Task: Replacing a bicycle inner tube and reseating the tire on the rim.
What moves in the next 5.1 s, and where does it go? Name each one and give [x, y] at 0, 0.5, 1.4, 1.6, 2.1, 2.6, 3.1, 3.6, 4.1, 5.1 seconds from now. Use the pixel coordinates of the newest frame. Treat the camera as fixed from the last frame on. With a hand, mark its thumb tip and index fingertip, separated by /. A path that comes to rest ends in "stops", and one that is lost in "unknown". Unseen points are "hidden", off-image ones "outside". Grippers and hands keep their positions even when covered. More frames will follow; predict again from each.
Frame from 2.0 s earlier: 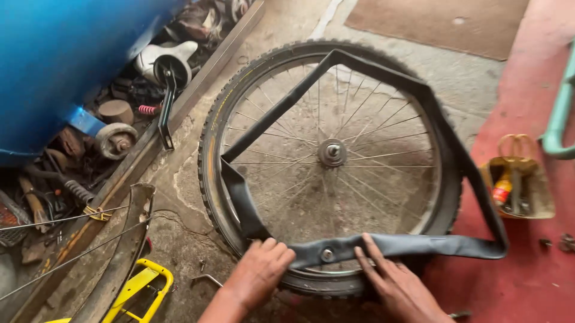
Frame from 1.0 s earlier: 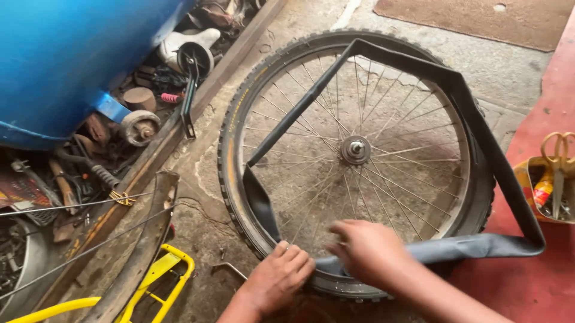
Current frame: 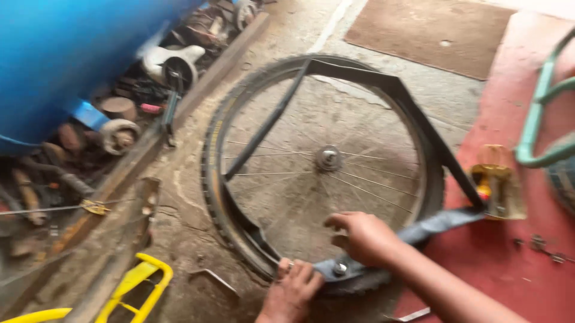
spoked bicycle wheel with black knobby tire: [327, 163] [319, 165] [319, 169] [320, 166] [323, 167] [322, 186] [322, 163] [339, 149] [343, 143] [342, 143]
black rubber inner tube: [271, 119] [259, 126] [261, 134] [262, 130] [266, 130] [260, 147] [262, 125] [286, 105] [293, 99] [289, 100]
left hand: [311, 294]/[316, 279] [303, 286]/[313, 282] [314, 293]/[313, 288] [314, 290]/[313, 283] [320, 287]/[320, 281] [323, 310]/[319, 279] [315, 288]/[322, 284] [315, 265]/[321, 262] [319, 252]/[324, 252] [320, 262]/[318, 246]
right hand: [326, 236]/[323, 221] [381, 283]/[362, 248] [366, 301]/[358, 274] [363, 302]/[354, 270] [367, 302]/[355, 270] [374, 302]/[363, 270] [338, 268]/[344, 267] [347, 250]/[345, 243] [341, 251]/[338, 230] [354, 267]/[356, 248]

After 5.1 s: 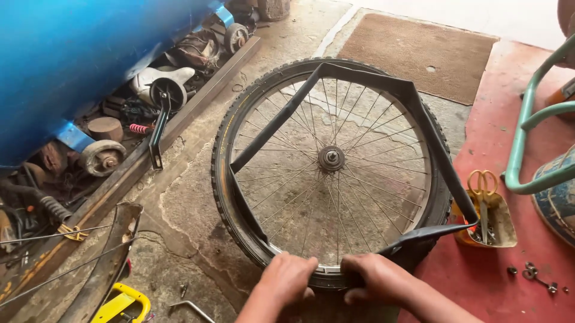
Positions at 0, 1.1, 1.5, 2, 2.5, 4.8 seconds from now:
spoked bicycle wheel with black knobby tire: [332, 163] [334, 163] [337, 161] [337, 161] [334, 161] [314, 177]
black rubber inner tube: [279, 120] [282, 119] [285, 118] [285, 118] [281, 118] [266, 142]
left hand: [310, 290]/[308, 272] [319, 296]/[314, 278] [319, 287]/[313, 279] [319, 276]/[316, 274] [323, 278]/[317, 276] [313, 274]/[320, 266]
right hand: [346, 294]/[348, 273] [339, 292]/[335, 275] [341, 282]/[340, 275] [346, 281]/[343, 274] [343, 286]/[343, 279] outside

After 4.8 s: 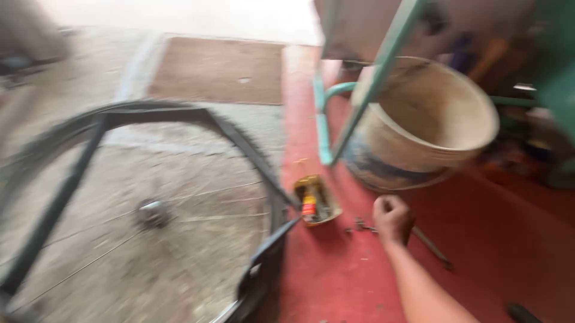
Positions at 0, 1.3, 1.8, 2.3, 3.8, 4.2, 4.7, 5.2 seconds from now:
spoked bicycle wheel with black knobby tire: [153, 215] [128, 207] [127, 209] [122, 208] [124, 210] [122, 211] [114, 220] [93, 217]
black rubber inner tube: [61, 199] [18, 197] [17, 200] [10, 197] [12, 206] [8, 206] outside outside
left hand: outside/[189, 311] outside/[178, 317] outside/[178, 318] outside/[176, 316] outside/[174, 310] outside/[175, 308] [208, 311]/[202, 302] outside/[50, 314]
right hand: [377, 200]/[377, 203] [184, 295]/[184, 299] [183, 302]/[187, 302] [182, 290]/[175, 284] [182, 300]/[180, 286] [179, 302]/[172, 293] [167, 289]/[167, 283] outside/[102, 316]

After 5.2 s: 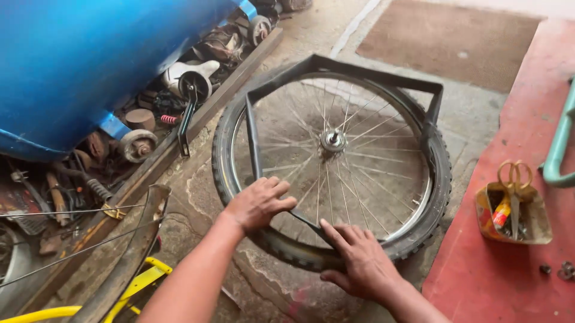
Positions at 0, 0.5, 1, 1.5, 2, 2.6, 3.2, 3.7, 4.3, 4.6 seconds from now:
spoked bicycle wheel with black knobby tire: [332, 148] [338, 157] [336, 155] [336, 157] [319, 162] [318, 161] [330, 161] [326, 162] [313, 163] [337, 157]
black rubber inner tube: [255, 160] [267, 182] [259, 177] [260, 198] [253, 227] [245, 190] [257, 208] [252, 185] [244, 190] [289, 212]
left hand: [271, 199]/[287, 202] [271, 248]/[292, 230] [280, 246]/[282, 250] [346, 293]/[351, 261] [293, 287]/[303, 242] [296, 287]/[305, 271] [302, 264]/[313, 239] [287, 260]/[298, 257] [297, 290]/[298, 268] [372, 281]/[370, 254]
right hand: [326, 274]/[323, 218] [357, 276]/[340, 245] [352, 261]/[346, 255] [344, 237]/[347, 225] [371, 282]/[352, 250] [379, 271]/[372, 263] [348, 297]/[342, 246] [367, 283]/[356, 259] [379, 263]/[373, 253] [366, 243]/[365, 232]

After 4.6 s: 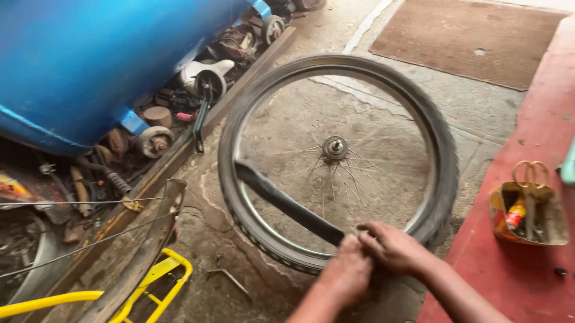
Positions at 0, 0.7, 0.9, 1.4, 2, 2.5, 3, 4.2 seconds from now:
spoked bicycle wheel with black knobby tire: [336, 153] [330, 159] [325, 161] [324, 161] [330, 160] [331, 160] [334, 155] [331, 163]
black rubber inner tube: [289, 206] [328, 244] [327, 249] [325, 252] [318, 249] [316, 256] hidden hidden
left hand: [368, 274]/[367, 247] [275, 243]/[288, 239] [270, 253]/[285, 251] [268, 255]/[286, 250] [276, 243]/[291, 242] [282, 246]/[297, 233] [274, 234]/[281, 229] [326, 273]/[328, 265]
right hand: [363, 237]/[362, 226] [386, 255]/[382, 249] [382, 254]/[380, 252] [377, 260]/[374, 251] [369, 257]/[358, 239] [354, 262]/[346, 247] [337, 283]/[338, 255] [410, 236]/[407, 230]

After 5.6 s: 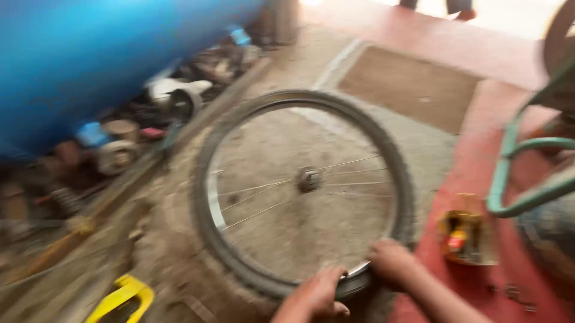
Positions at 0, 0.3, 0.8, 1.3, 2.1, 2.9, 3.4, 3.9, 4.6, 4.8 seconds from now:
spoked bicycle wheel with black knobby tire: [308, 183] [307, 180] [302, 184] [303, 183] [299, 183] [313, 180] [310, 179] [301, 196] [306, 184] [303, 183]
left hand: [343, 300]/[340, 268] [254, 266]/[255, 264] [213, 231]/[219, 225] [233, 245]/[229, 230] [233, 263]/[230, 258] [213, 246]/[226, 228] [226, 223]/[216, 207] [214, 228]/[213, 241] [225, 230]/[213, 245] [221, 240]/[217, 248]
right hand: [377, 270]/[375, 267] [351, 295]/[342, 271] [312, 290]/[307, 279] [301, 304]/[297, 284] [262, 288]/[266, 271] [303, 297]/[300, 287] [306, 290]/[301, 276] [329, 270]/[328, 266] [268, 282]/[269, 274] [265, 297]/[274, 289]

